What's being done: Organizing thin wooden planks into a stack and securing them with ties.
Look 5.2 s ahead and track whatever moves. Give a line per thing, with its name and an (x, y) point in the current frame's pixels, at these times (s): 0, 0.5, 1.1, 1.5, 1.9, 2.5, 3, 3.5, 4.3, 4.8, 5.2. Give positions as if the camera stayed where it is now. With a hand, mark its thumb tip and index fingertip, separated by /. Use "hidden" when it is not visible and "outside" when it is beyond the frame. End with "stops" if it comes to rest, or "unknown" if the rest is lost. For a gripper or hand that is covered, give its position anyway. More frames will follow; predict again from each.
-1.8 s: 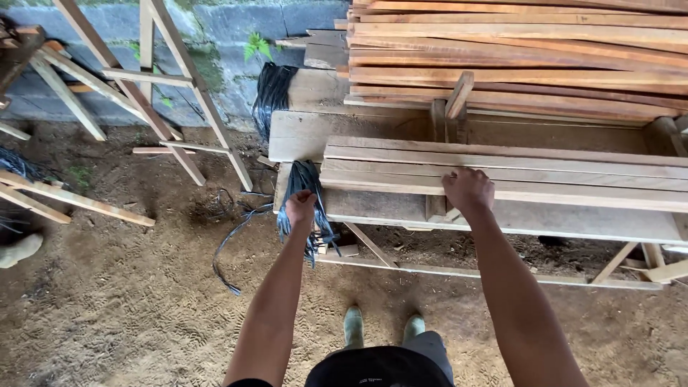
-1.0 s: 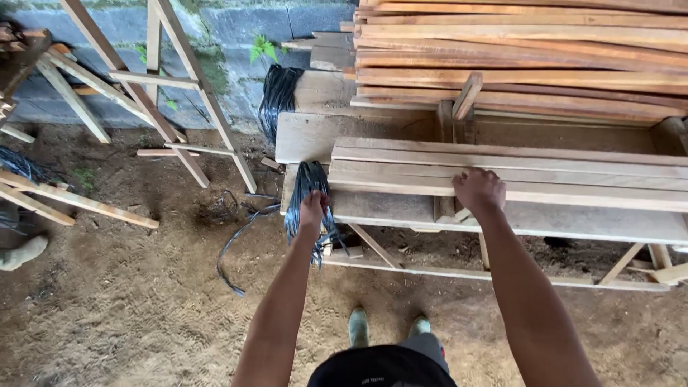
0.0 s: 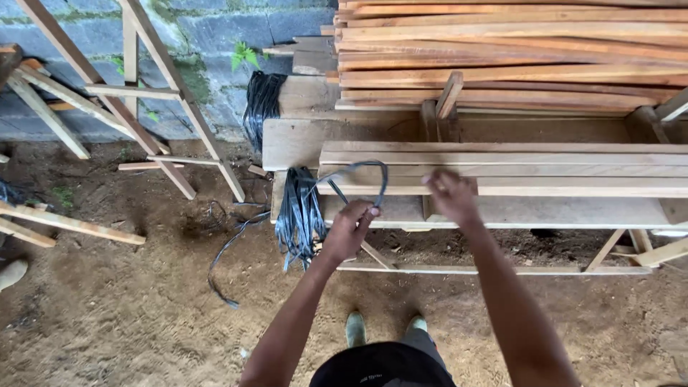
black plastic tie strip: (378, 172) (418, 183) (522, 211) (544, 207) (560, 192) (550, 165) (528, 152) (535, 147) (571, 161) (578, 136) (564, 108)
left hand: (377, 210)/(377, 212) (399, 202)/(402, 204) (507, 205)/(503, 211) (524, 197)/(523, 194) (551, 186)/(553, 184) (495, 144)/(494, 138) (440, 135)/(438, 130) (509, 139)/(504, 134) (563, 160)/(557, 156) (524, 133)/(524, 128) (494, 111)/(494, 107)
right hand: (423, 182)/(424, 179) (424, 188)/(416, 199) (525, 216)/(529, 228) (563, 218)/(569, 231) (564, 198)/(563, 196) (594, 184)/(587, 182) (627, 171)/(621, 168) (630, 154)/(649, 136) (580, 166)/(579, 162) (595, 139)/(594, 136) (583, 110)/(579, 107)

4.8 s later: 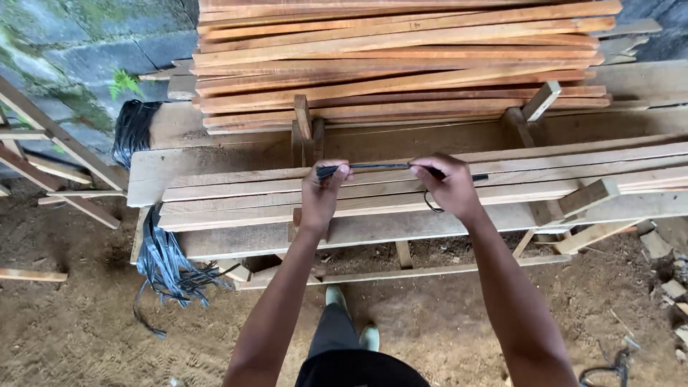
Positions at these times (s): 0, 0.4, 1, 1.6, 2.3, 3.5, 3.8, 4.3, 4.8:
black plastic tie strip: (396, 167) (388, 137) (383, 122) (405, 109) (416, 122) (395, 157) (455, 169) (470, 163) (434, 150)
left hand: (344, 166)/(346, 161) (323, 143)/(326, 138) (306, 135)/(307, 130) (332, 130)/(321, 113) (400, 131)/(402, 128) (402, 228)/(409, 225) (401, 243)/(410, 230) (400, 232)/(401, 223) (383, 232)/(387, 226)
right hand: (413, 169)/(409, 167) (407, 138)/(402, 135) (407, 123)/(403, 120) (417, 112)/(413, 108) (414, 124)/(407, 112) (400, 160)/(399, 158) (394, 177)/(392, 177) (386, 173)/(387, 179) (394, 167)/(397, 168)

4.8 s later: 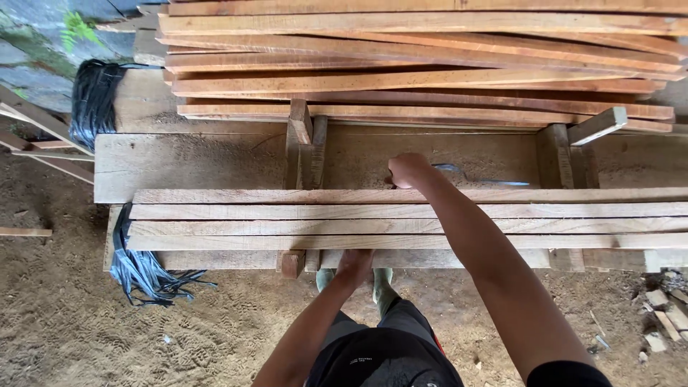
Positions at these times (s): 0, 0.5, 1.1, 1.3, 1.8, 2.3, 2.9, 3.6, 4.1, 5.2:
black plastic tie strip: (443, 168) (425, 228) (378, 234) (367, 225) (346, 205) (348, 205) (353, 210) (354, 204) (353, 208) (356, 210)
left hand: (375, 256)/(380, 249) (366, 255)/(369, 252) (361, 245)/(369, 244) (355, 235)/(363, 232) (335, 212)/(338, 205) (351, 206)/(357, 197) (356, 209)/(350, 203) (358, 209)/(346, 207) (356, 199)/(350, 199) (361, 196)/(358, 192)
right hand: (394, 181)/(398, 180) (386, 193)/(384, 189) (389, 191)/(381, 189) (389, 192)/(378, 180) (373, 188)/(365, 182) (357, 194)/(367, 196) (354, 185)/(356, 186) (360, 189)/(365, 191) (364, 182)/(368, 183) (365, 198)/(362, 192)

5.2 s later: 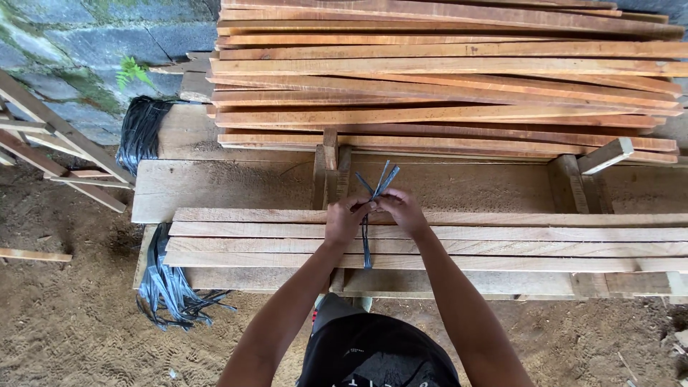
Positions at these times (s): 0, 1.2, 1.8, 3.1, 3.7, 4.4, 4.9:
left hand: (372, 202)/(368, 199) (366, 210)/(370, 213) (372, 212)/(368, 211) (365, 198)/(354, 196) (366, 185)/(333, 181) (368, 202)/(366, 195) (353, 198)/(347, 192)
right hand: (375, 204)/(373, 198) (372, 202)/(376, 206) (368, 204)/(375, 207) (370, 199)/(374, 201) (372, 185)/(370, 191) (370, 195)/(372, 196) (372, 188)/(370, 195)

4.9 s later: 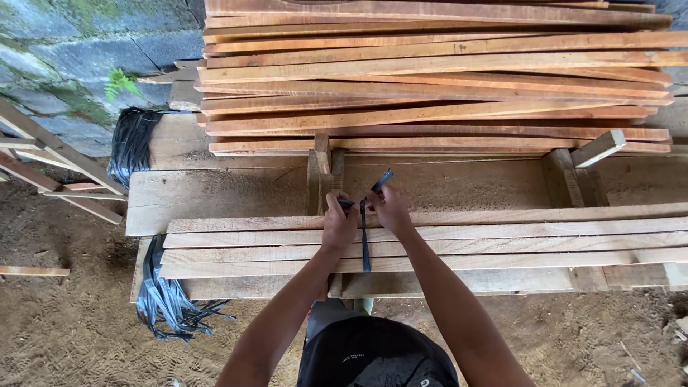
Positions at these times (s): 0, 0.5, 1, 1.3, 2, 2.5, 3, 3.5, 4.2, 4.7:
left hand: (351, 204)/(345, 197) (366, 202)/(360, 202) (358, 198)/(361, 203) (361, 210)/(355, 222) (367, 203)/(369, 220) (363, 223)/(373, 227) (358, 225)/(368, 233) (360, 226)/(368, 233) (354, 220)/(371, 224) (357, 215)/(369, 225)
right hand: (370, 192)/(368, 199) (368, 203)/(367, 194) (366, 197)/(369, 197) (368, 196)/(373, 199) (372, 197)/(378, 200) (366, 200)/(373, 199) (366, 199)/(372, 198) (369, 193)/(373, 192) (379, 178)/(375, 191) (370, 173)/(369, 182)

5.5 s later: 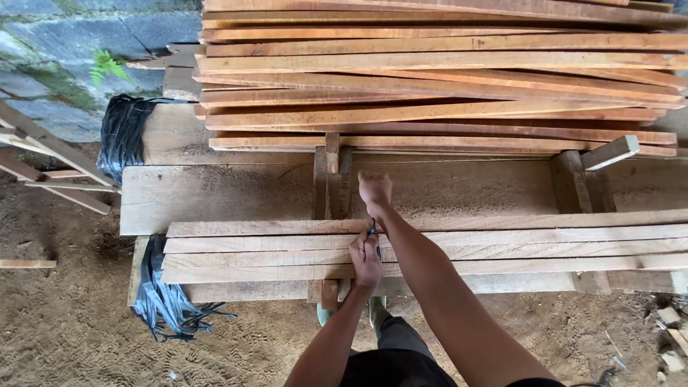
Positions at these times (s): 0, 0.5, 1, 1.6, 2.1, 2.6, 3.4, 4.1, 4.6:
black plastic tie strip: (373, 229) (373, 240) (371, 237) (372, 236) (374, 242) (376, 233) (376, 251) (373, 234) (379, 249)
left hand: (371, 236)/(377, 248) (367, 246)/(381, 245) (355, 224)/(357, 238) (357, 232)/(356, 248) (370, 249)/(371, 249) (373, 233)/(371, 248) (364, 240)/(375, 254) (367, 238)/(380, 244) (365, 243)/(381, 253)
right hand: (363, 177)/(360, 187) (357, 187)/(360, 200) (363, 180)/(362, 194) (362, 179)/(359, 191) (357, 189)/(363, 200) (366, 180)/(362, 192) (358, 190)/(360, 202) (366, 184)/(363, 195) (365, 190)/(363, 202)

